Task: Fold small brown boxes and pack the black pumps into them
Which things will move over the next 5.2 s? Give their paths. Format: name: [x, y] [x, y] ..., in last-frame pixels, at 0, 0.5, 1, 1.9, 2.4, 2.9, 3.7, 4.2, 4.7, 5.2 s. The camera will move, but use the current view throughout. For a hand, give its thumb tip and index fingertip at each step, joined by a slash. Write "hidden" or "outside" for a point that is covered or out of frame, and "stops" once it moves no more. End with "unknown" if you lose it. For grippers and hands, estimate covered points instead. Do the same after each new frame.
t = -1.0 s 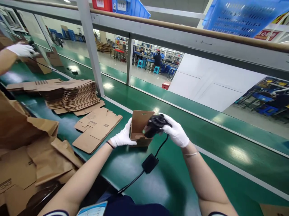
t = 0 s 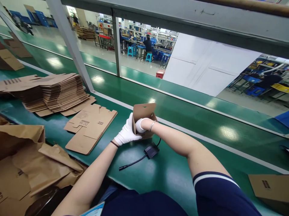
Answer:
small brown cardboard box: [144, 120] [145, 122] [145, 122] [145, 118] [148, 121] [147, 122] [149, 120] [150, 121] [152, 123] [165, 100]
left hand: [142, 135]/[134, 111] [150, 163]/[148, 147] [152, 138]/[163, 152] [148, 135]/[147, 133] [145, 134]/[148, 128] [139, 126]/[137, 129] [136, 136]/[140, 132] unknown

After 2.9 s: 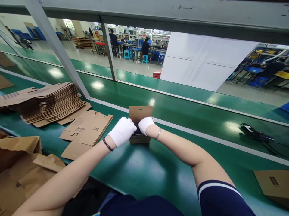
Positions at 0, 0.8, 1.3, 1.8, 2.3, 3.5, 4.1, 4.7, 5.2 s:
small brown cardboard box: [140, 125] [141, 123] [143, 123] [143, 126] [157, 101] [97, 73] stops
small brown cardboard box: [87, 133] [87, 133] [87, 133] [87, 133] [88, 132] [129, 146] [140, 145] [134, 145] [135, 136]
left hand: [133, 129]/[131, 133] [130, 141]/[135, 135] unknown
right hand: [143, 128]/[143, 128] [138, 130]/[136, 129] [137, 127]/[137, 127] [146, 141]/[145, 135] [160, 109]/[159, 107] [145, 122]/[142, 111] [161, 129]/[153, 125] [152, 146]/[140, 126] [148, 136]/[142, 133]

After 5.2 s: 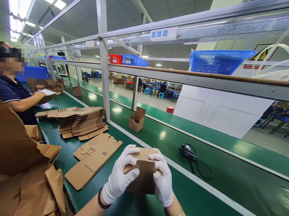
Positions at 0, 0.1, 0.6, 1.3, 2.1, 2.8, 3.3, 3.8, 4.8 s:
small brown cardboard box: [141, 171] [142, 170] [142, 169] [138, 160] [123, 152] [117, 148] [151, 165] [129, 153] [129, 153]
left hand: [138, 170]/[137, 167] [138, 165]/[135, 170] [133, 163]/[140, 161] [135, 166]/[133, 153] [103, 144]/[105, 140] [102, 144]/[108, 136] [137, 174]/[130, 150] [120, 150]/[119, 145] outside
right hand: [155, 173]/[149, 169] [153, 170]/[148, 172] [154, 171]/[150, 166] [169, 161]/[163, 147] [152, 165]/[151, 158] [184, 147]/[183, 144] [161, 158]/[158, 160] [151, 162]/[150, 157] [147, 161]/[146, 162]

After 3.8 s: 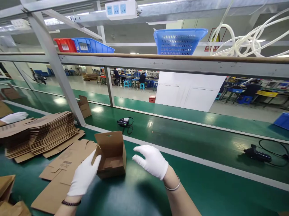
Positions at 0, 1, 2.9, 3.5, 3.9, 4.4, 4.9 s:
black pump with cable: [256, 154] [256, 154] [199, 147] [142, 164] [58, 213] [53, 183] outside
left hand: [100, 154]/[98, 150] [149, 199]/[150, 199] [151, 198]/[151, 197] [159, 197]/[153, 163] [141, 173]/[136, 157] [83, 161]/[106, 154] outside/[142, 185]
right hand: [133, 156]/[133, 151] [134, 154]/[134, 156] [200, 139]/[201, 141] [175, 138]/[174, 139] [142, 182]/[140, 158] [166, 201]/[160, 195] [125, 183]/[129, 173]

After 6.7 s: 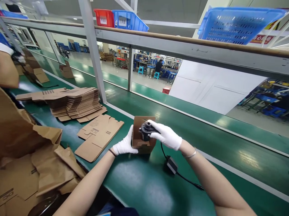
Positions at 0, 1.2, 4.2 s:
black pump with cable: [147, 130] [142, 142] hidden
left hand: [140, 152]/[133, 124] [137, 151]/[129, 125] [146, 151]/[151, 140]
right hand: [150, 134]/[147, 121] [140, 137]/[140, 134] [145, 134]/[145, 131]

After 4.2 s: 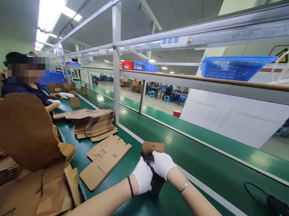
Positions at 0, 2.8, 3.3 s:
small brown cardboard box: [153, 166] [150, 165] [162, 136]
left hand: [153, 187]/[159, 171] [141, 167]/[140, 166] [104, 180]/[99, 158]
right hand: [153, 163]/[153, 159] [154, 193]/[152, 181] [165, 145]/[163, 142]

